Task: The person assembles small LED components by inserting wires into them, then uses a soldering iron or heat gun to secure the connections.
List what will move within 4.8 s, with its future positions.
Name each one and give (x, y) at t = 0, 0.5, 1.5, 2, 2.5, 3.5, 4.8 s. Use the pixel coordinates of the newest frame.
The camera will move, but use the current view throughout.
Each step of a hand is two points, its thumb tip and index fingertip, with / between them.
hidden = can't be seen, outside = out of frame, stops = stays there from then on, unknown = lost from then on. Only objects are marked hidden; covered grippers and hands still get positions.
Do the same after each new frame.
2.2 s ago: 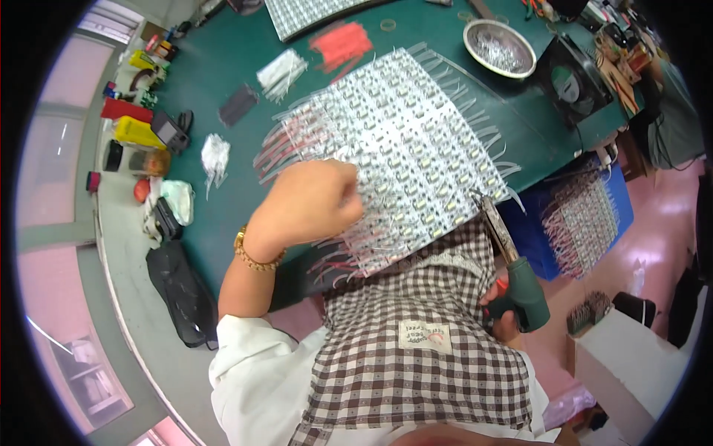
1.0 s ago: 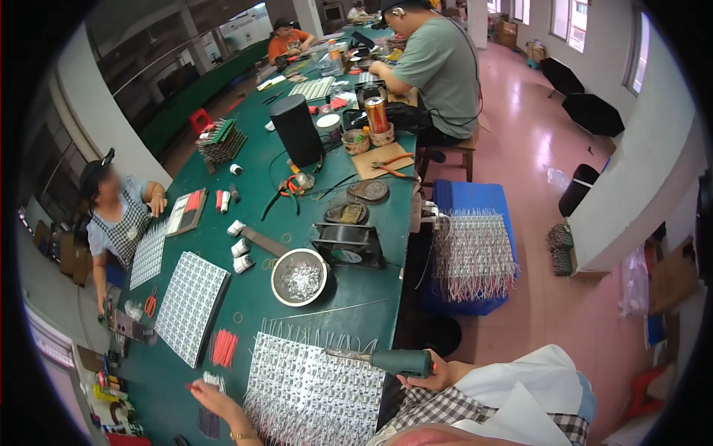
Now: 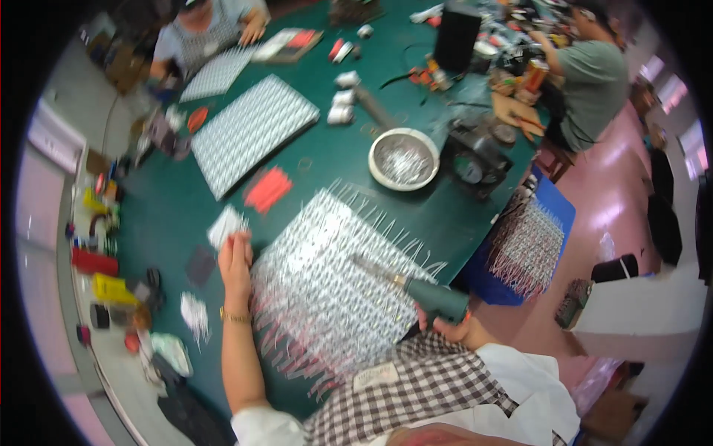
green soldering gun: (423, 293) (372, 257) (346, 254) (339, 257) (338, 258) (345, 254) (338, 252)
small bunch of red wires: (235, 237) (256, 244) (267, 250) (268, 250) (270, 251) (269, 247) (267, 241)
left hand: (238, 237)/(249, 238) (263, 244)/(262, 246) (276, 250)/(273, 249) stops
right hand: (428, 325)/(420, 303) (384, 302)/(369, 278) (353, 295)/(345, 275) (349, 298)/(344, 278) (347, 297)/(344, 287) (354, 293)/(347, 283) (347, 288)/(339, 275)

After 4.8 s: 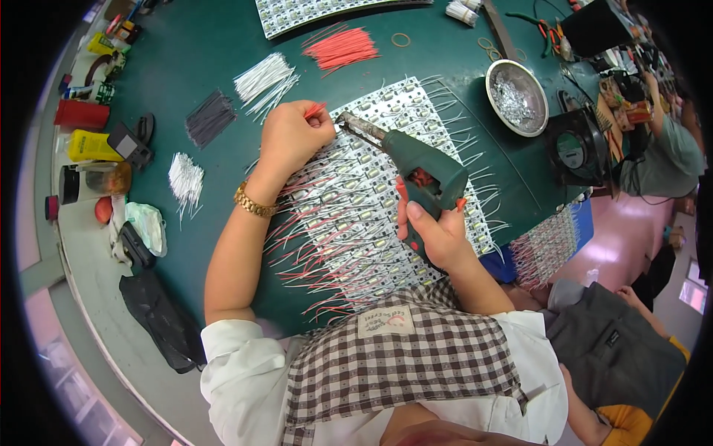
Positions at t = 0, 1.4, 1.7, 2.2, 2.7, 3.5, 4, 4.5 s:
green soldering gun: (411, 159) (424, 170) (412, 174) (440, 163) (436, 183) (409, 183) (433, 178) (602, 210)
small bunch of red wires: (314, 110) (221, 84) (285, 115) (314, 123) (323, 135) stops
left hand: (327, 123)/(320, 126) (234, 80)/(235, 84) (289, 109)/(289, 111) (323, 127)/(318, 123) (333, 140)/(329, 136) stops
right hand: (407, 207)/(398, 185) (412, 223)/(406, 199) (404, 225)/(395, 203) (425, 211)/(420, 179) (430, 234)/(419, 200) (407, 231)/(406, 225) (421, 228)/(416, 218) (560, 234)/(573, 194)

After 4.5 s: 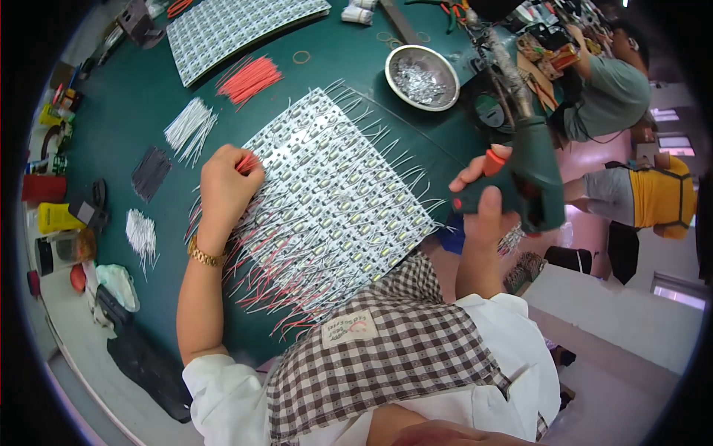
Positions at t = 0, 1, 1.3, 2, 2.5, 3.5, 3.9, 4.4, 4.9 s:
green soldering gun: (528, 151) (378, 177) (367, 187) (344, 198) (345, 197) (373, 183) (412, 177) (370, 199) (362, 213)
small bunch of red wires: (246, 164) (236, 160) (257, 170) (259, 175) (261, 173) (183, 162) (270, 181) (264, 183) (269, 186)
left hand: (254, 166)/(250, 163) (243, 158)/(240, 153) (265, 176)/(262, 172) (265, 178)/(264, 173) (264, 178)/(262, 172) (199, 169)/(198, 165) (274, 185)/(272, 181) (271, 182)/(268, 179) (272, 189)/(270, 182)
right hand: (488, 187)/(494, 146) (376, 232)/(363, 200) (367, 237)/(356, 209) (350, 240)/(344, 220) (349, 246)/(344, 225) (370, 232)/(360, 210) (395, 230)/(384, 198) (374, 251)/(359, 220) (367, 262)/(361, 248)

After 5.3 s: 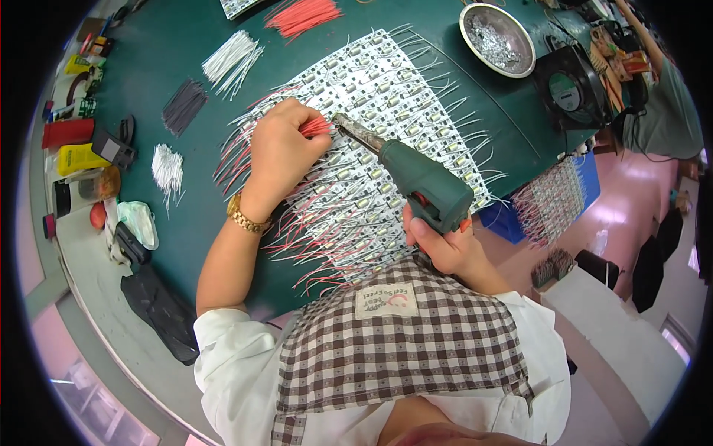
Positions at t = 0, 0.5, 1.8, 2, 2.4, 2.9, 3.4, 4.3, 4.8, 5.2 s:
green soldering gun: (410, 171) (438, 173) (410, 165) (414, 162) (523, 171) (511, 170) (452, 198) (420, 189) (443, 185) (464, 191)
small bunch of red wires: (315, 127) (312, 127) (310, 125) (311, 124) (314, 123) (313, 127) (311, 131) (321, 142) (325, 142) (324, 136)
right hand: (409, 226)/(404, 206) (423, 234)/(415, 201) (408, 219)/(401, 210) (416, 218)/(403, 207) (508, 219)/(483, 173) (530, 198)/(509, 178) (441, 252)/(430, 209) (411, 243)/(406, 236) (430, 240)/(418, 213) (460, 247)/(448, 201)

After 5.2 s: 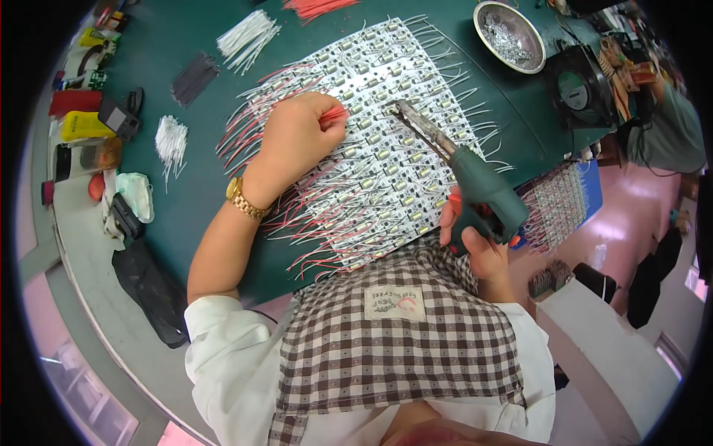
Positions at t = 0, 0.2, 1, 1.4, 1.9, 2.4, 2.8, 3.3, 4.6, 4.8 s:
green soldering gun: (472, 177) (475, 187) (461, 185) (462, 194) (456, 194) (437, 194) (428, 195) (456, 201) (461, 209) (453, 220)
small bunch of red wires: (332, 115) (274, 82) (343, 134) (336, 128) stops
left hand: (335, 122)/(335, 116) (286, 87)/(290, 80) (347, 137)/(345, 132) (346, 137)/(341, 132) (347, 131)/(341, 128) (346, 136)/(342, 128) (346, 137)/(341, 126) (346, 137)/(340, 132) stops
right hand: (467, 233)/(455, 188) (463, 242)/(452, 195) (454, 236)/(438, 195) (452, 245)/(437, 198) (446, 254)/(435, 200) (434, 248)/(424, 215) (419, 249)/(419, 234) (439, 254)/(429, 214) (451, 258)/(437, 215) (439, 267)/(433, 233)

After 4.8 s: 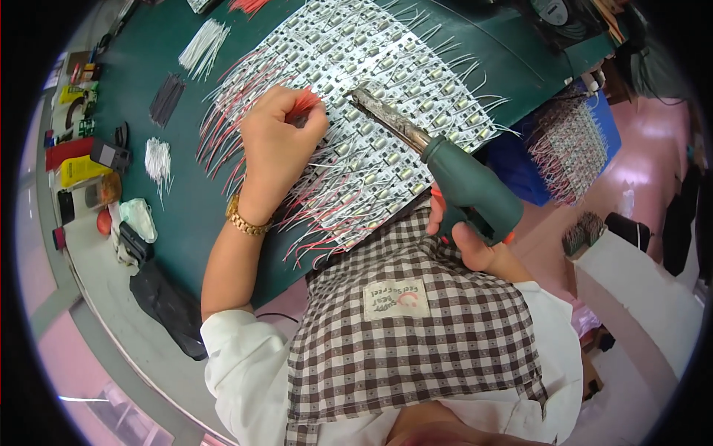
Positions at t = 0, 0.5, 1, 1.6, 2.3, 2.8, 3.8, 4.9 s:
green soldering gun: (453, 173) (430, 173) (429, 180) (484, 171) (471, 193) (456, 205) (448, 204) (443, 193)
small bunch of red wires: (304, 103) (312, 110) (323, 110) (323, 111) (312, 113) (321, 124) (331, 120) (332, 120)
left hand: (316, 107)/(310, 104) (324, 116)/(318, 113) (326, 116)/(322, 111) (324, 114)/(319, 109) (319, 121)/(320, 116) (331, 130)/(326, 128) stops
right hand: (446, 230)/(433, 193) (430, 231)/(423, 205) (424, 243)/(419, 210) (461, 229)/(454, 178) (456, 251)/(446, 194) (448, 261)/(436, 210) (433, 258)/(428, 232) (433, 249)/(427, 224)

